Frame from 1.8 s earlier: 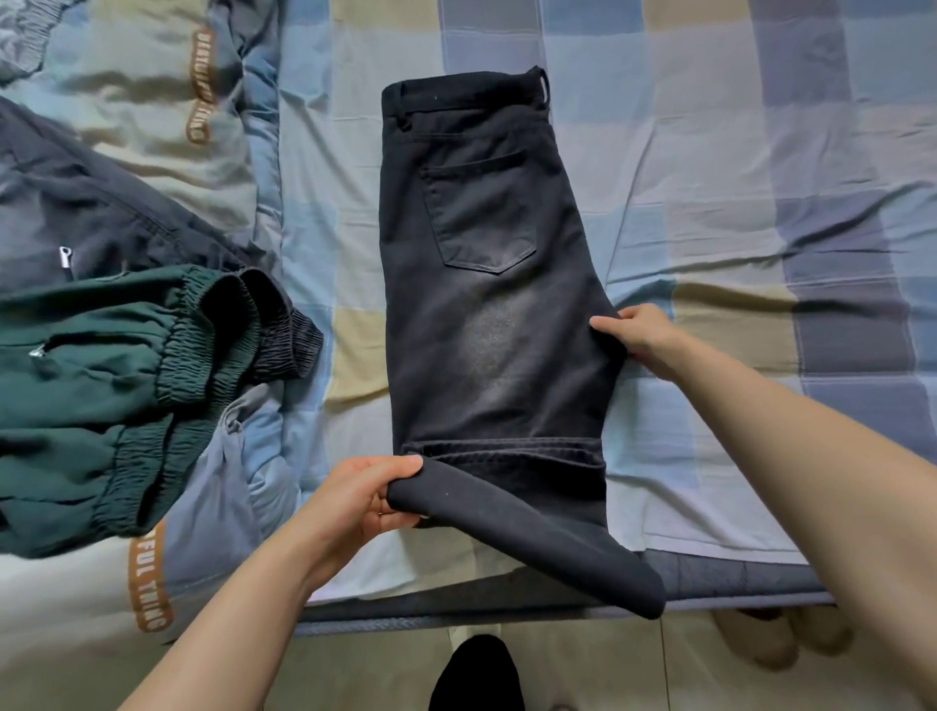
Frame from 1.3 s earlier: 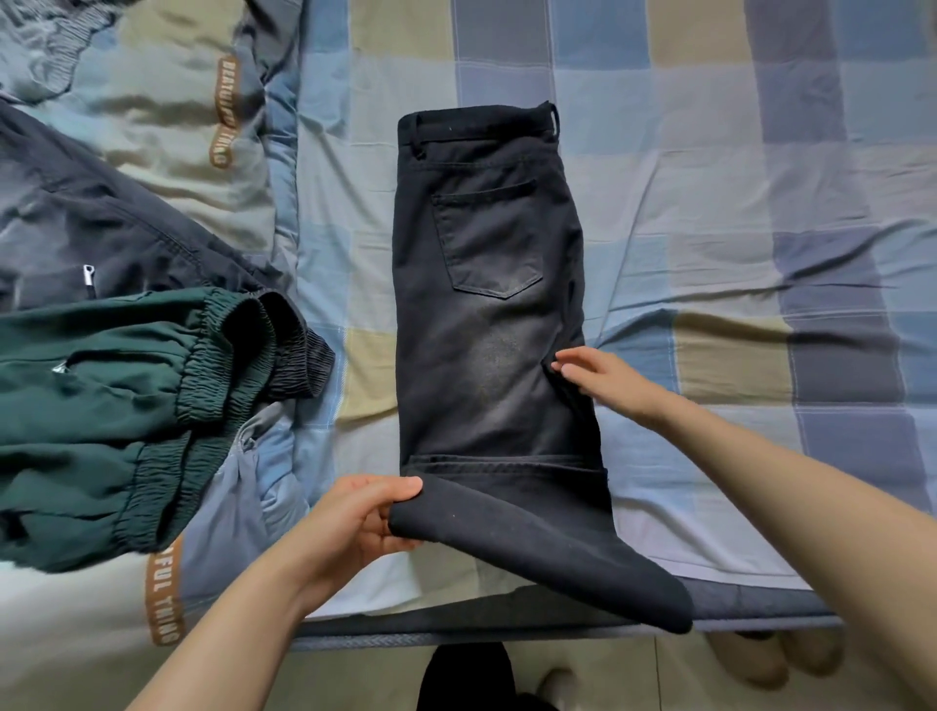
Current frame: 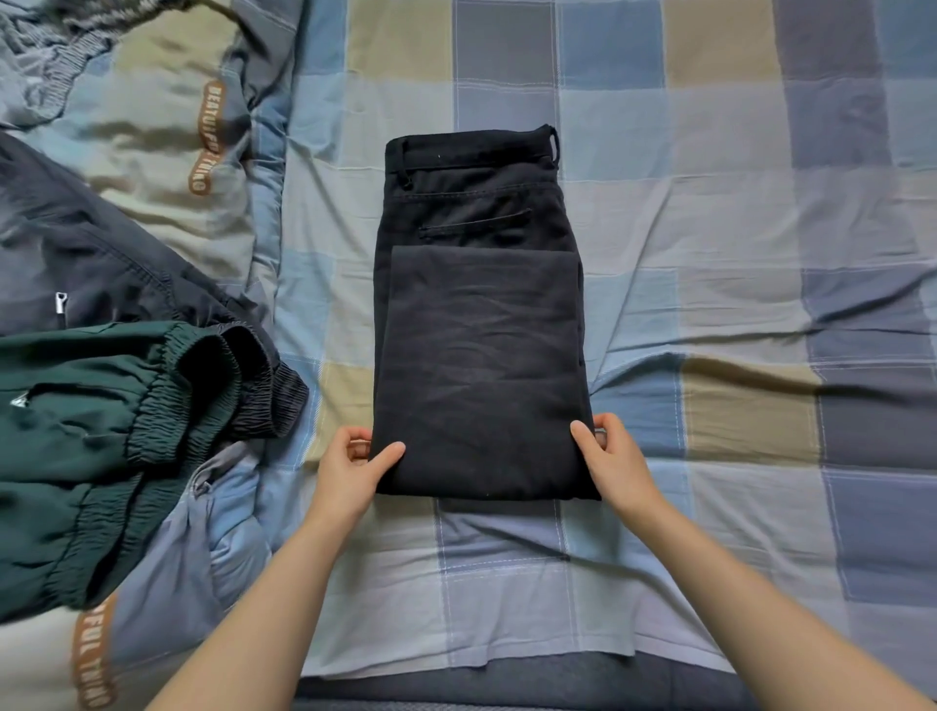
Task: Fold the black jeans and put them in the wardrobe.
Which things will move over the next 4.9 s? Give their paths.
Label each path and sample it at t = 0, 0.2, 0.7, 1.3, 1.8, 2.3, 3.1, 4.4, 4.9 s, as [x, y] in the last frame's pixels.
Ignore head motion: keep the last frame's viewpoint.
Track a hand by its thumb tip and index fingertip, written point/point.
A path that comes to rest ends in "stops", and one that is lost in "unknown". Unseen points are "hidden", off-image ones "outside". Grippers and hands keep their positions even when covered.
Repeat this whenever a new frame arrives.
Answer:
black jeans: [480, 323] [481, 324] [475, 331] [472, 344] [494, 499] [504, 528] [478, 482] hidden hidden
left hand: [400, 446]/[377, 436] [394, 456]/[381, 437] [401, 462]/[397, 459] [402, 497]/[390, 469] [381, 647]/[352, 549] [318, 413]/[350, 449] [421, 489]/[412, 492] unknown
right hand: [574, 422]/[580, 442] [573, 423]/[579, 444] [570, 424]/[591, 450] [569, 454]/[568, 452] [634, 598]/[611, 523] [681, 384]/[640, 433] [568, 453]/[563, 483] unknown

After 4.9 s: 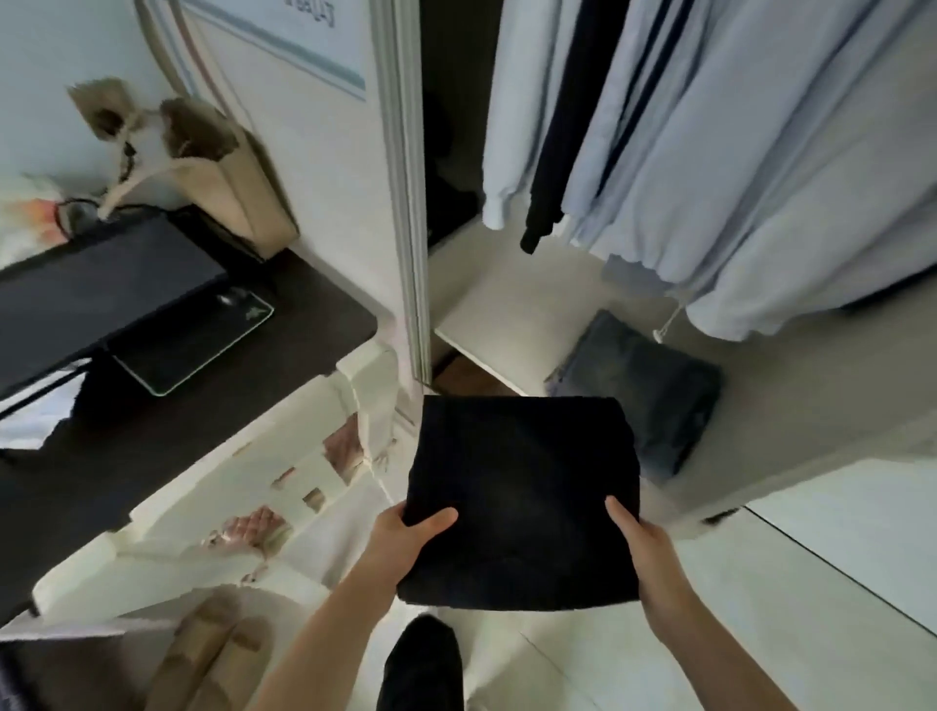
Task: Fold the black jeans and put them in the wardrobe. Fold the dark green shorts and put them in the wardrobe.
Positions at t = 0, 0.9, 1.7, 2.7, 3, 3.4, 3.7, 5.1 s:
black jeans: [524, 501] [638, 387] [639, 377] [654, 447] hidden hidden hidden hidden
left hand: [459, 512]/[446, 509] [586, 381]/[575, 377] [566, 384]/[568, 377] outside outside unknown
right hand: [602, 497]/[599, 498] [676, 427]/[692, 449] [681, 433]/[702, 436] [459, 596]/[451, 580] outside outside outside outside

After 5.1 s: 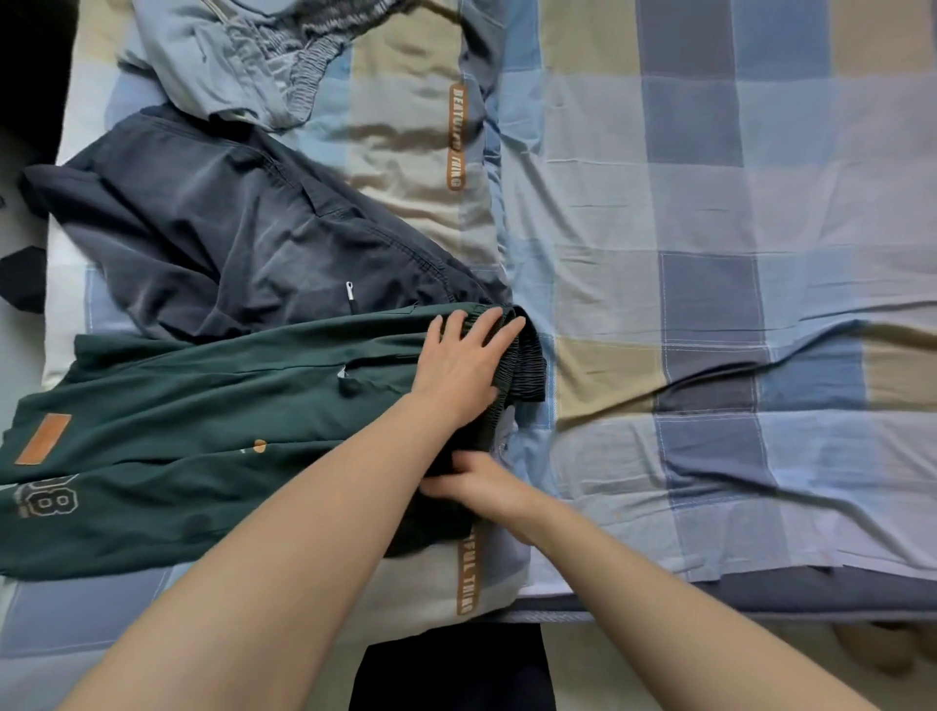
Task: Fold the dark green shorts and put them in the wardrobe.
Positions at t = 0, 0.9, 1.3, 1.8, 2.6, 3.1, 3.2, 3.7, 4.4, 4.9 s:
dark green shorts: [249, 432] [342, 582] hidden hidden hidden hidden outside [874, 323] [771, 328] [755, 342]
left hand: [489, 382]/[515, 317] outside unknown
right hand: [421, 487]/[418, 478] outside unknown

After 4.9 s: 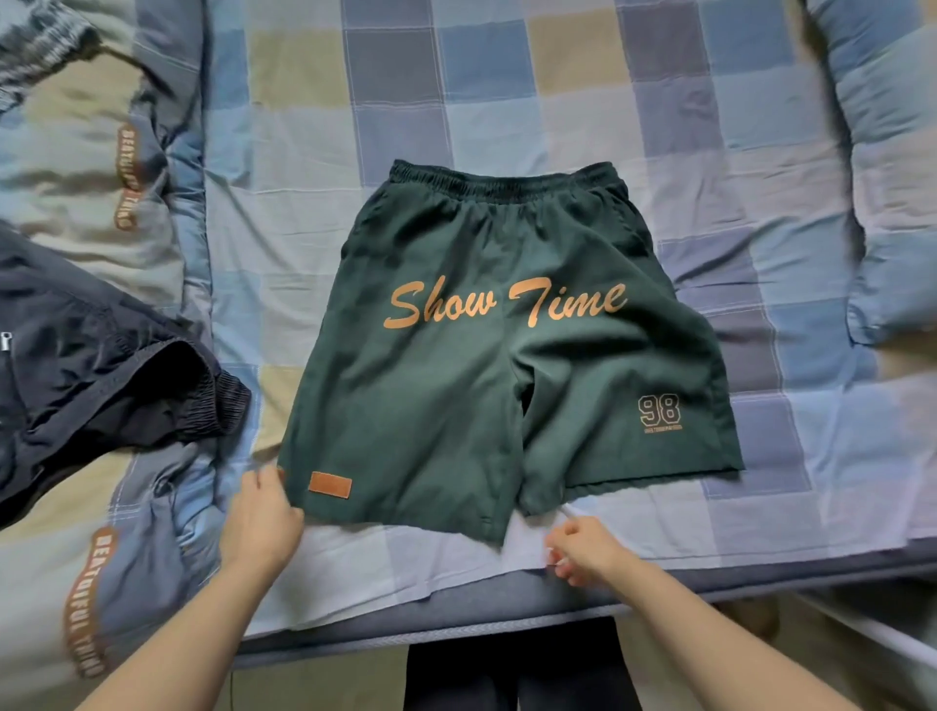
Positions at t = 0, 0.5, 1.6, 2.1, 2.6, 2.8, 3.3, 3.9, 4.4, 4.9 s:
dark green shorts: [509, 349] [515, 342] [518, 357] [505, 353] [508, 346] [477, 349] [401, 364] [410, 358] [411, 345] [468, 390]
left hand: [284, 512]/[278, 487] [561, 499]/[534, 463] [640, 466]/[649, 427] [719, 417]/[695, 406] [625, 426]/[617, 407] [525, 433]/[510, 405] [296, 479]/[292, 479] [300, 443]/[286, 457] [325, 454]/[317, 447] [404, 587]/[397, 556]
right hand: [552, 546]/[553, 552] [720, 428]/[738, 446] [729, 356]/[725, 366] [643, 242]/[651, 248] [674, 182]/[669, 176] [607, 172]/[610, 178] [396, 154]/[405, 167] [505, 260]/[514, 262] [483, 419]/[482, 415] [589, 474]/[589, 492]

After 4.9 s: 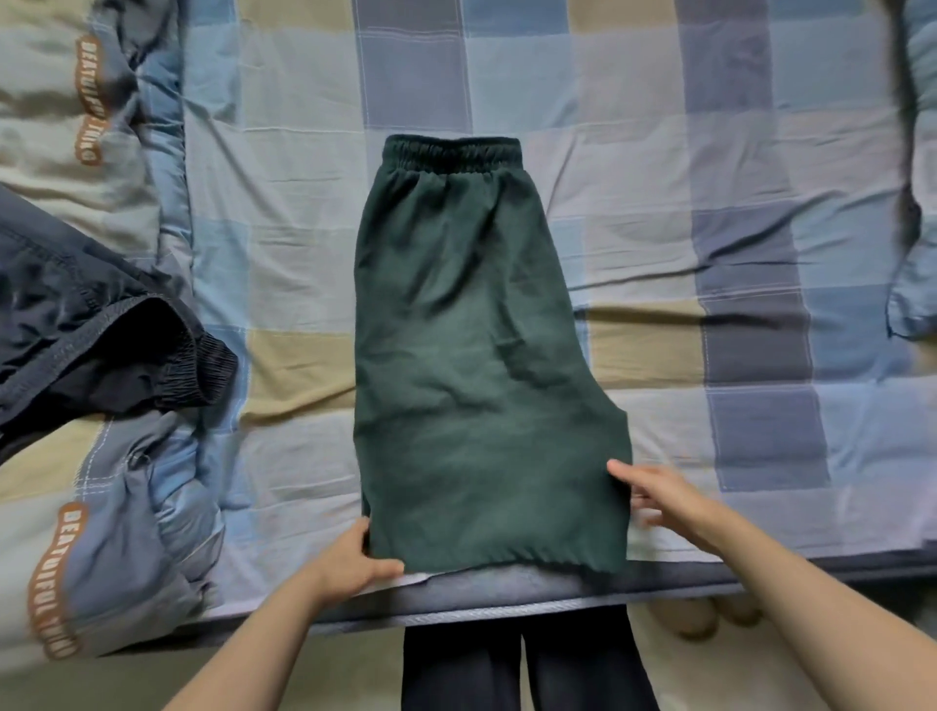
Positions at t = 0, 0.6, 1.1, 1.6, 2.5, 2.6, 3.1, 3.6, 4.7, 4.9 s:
dark green shorts: [476, 367] [472, 357] [474, 353] [462, 352] [460, 330] [462, 316] [469, 314] [469, 317] [498, 474] [494, 491]
left hand: [400, 572]/[392, 537] [540, 466]/[533, 453] [590, 401]/[561, 411] [467, 457]/[473, 458] [355, 443]/[400, 425] [364, 416]/[394, 410] [377, 335]/[396, 376] [381, 411]/[389, 423] [390, 592]/[378, 506] [362, 553]/[385, 550]
right hand: [604, 463]/[600, 481] [647, 523]/[659, 541] [549, 502]/[543, 439] [561, 439]/[521, 424] [566, 420]/[529, 416] [560, 372]/[543, 383] [571, 316]/[546, 384] [564, 364]/[555, 371] [631, 523]/[608, 501] [634, 504]/[626, 520]

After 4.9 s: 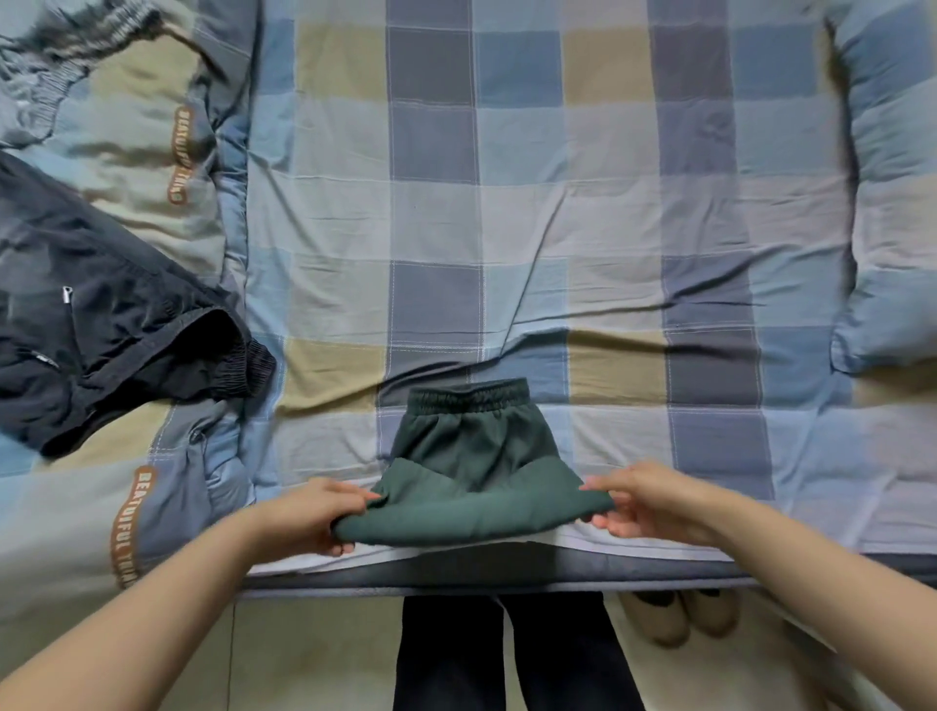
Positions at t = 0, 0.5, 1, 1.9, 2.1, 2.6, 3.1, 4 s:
dark green shorts: [471, 472] [466, 407] [463, 413] outside outside hidden hidden hidden
left hand: [367, 512]/[385, 513] [418, 415]/[392, 400] [397, 455]/[399, 439] outside/[558, 676] outside unknown
right hand: [579, 487]/[575, 502] [548, 406]/[550, 418] [547, 421]/[539, 427] outside outside unknown

